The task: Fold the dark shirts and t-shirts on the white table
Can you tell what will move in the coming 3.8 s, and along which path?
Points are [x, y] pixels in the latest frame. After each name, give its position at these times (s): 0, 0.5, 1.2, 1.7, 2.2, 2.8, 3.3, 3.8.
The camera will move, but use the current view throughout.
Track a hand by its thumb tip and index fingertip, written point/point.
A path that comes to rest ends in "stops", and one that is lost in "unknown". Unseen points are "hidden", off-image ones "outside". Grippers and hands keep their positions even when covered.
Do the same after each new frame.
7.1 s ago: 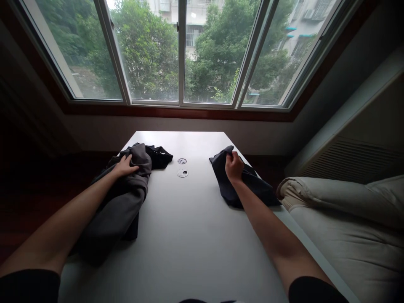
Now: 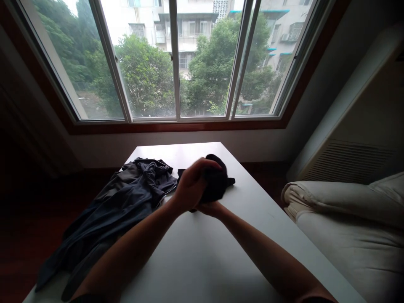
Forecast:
black polo shirt: [211, 181] [229, 192] [128, 194] [123, 197] stops
slate blue shirt: [120, 206] [120, 206] [130, 215] [114, 226] [119, 220] stops
left hand: [209, 174]/[217, 171] [193, 239]/[205, 230] [106, 218]/[104, 201] [175, 214]/[175, 204] [170, 179]/[167, 177] [178, 196]/[180, 194] [180, 201]/[181, 196] [183, 207]/[186, 200]

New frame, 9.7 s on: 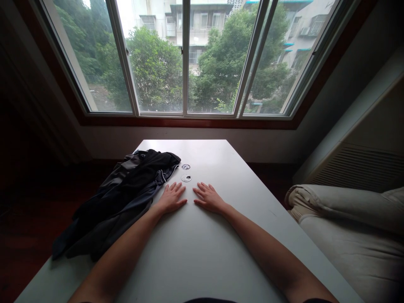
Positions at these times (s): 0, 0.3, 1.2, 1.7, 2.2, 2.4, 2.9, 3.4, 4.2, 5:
black polo shirt: [130, 186] [130, 186] [134, 183] [189, 202] [192, 210] [208, 219] [216, 231] [218, 227] [215, 225] [212, 212]
slate blue shirt: [126, 210] [126, 210] [126, 210] [126, 210] [126, 210] [126, 210] [120, 198] [114, 195] [121, 193] [121, 193]
left hand: [186, 201]/[186, 188] [186, 201]/[186, 189] [141, 171]/[140, 172] [215, 246]/[229, 237] [179, 211]/[181, 211] [195, 230]/[198, 235] [168, 185]/[166, 178] [162, 170]/[161, 168] [180, 184]/[179, 182] [183, 164]/[184, 163]
right hand: [194, 202]/[193, 190] [194, 202]/[193, 190] [197, 199]/[194, 190] [208, 180]/[205, 177] [209, 184]/[207, 184] [219, 180]/[217, 180] [210, 183]/[211, 179] [212, 178]/[209, 182] [206, 177]/[205, 177] [206, 170]/[205, 171]

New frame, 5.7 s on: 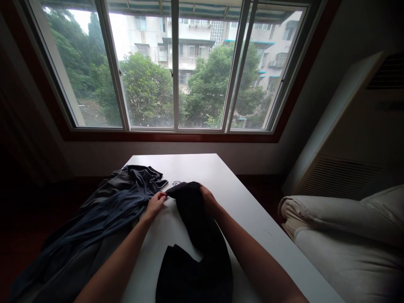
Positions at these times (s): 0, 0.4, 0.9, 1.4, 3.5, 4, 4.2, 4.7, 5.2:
black polo shirt: [206, 238] [206, 236] [202, 229] [204, 235] [188, 173] [184, 155] [187, 118] [192, 226] [191, 236]
left hand: [165, 197]/[167, 196] [157, 195]/[157, 194] [175, 207]/[175, 196] [179, 208]/[180, 204] [126, 100]/[112, 87] unknown
right hand: [197, 184]/[190, 186] [206, 177]/[194, 183] unknown

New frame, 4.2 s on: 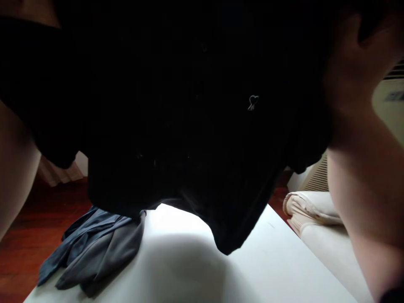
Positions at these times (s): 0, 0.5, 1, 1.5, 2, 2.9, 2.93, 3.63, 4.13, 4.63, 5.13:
black polo shirt: [189, 118] [197, 220] [197, 231] [194, 228] [197, 231] [199, 238] [199, 239] [199, 241] [199, 243] [199, 243] [200, 238]
right hand: [368, 20]/[353, 11] [220, 144]/[222, 144] [200, 186]/[200, 180] [199, 183]/[200, 178] [234, 215]/[233, 215] [268, 268]/[257, 258] [269, 268]/[258, 259] [279, 294]/[274, 294] [283, 279]/[277, 283] [219, 194]/[216, 194] [211, 188]/[214, 183]

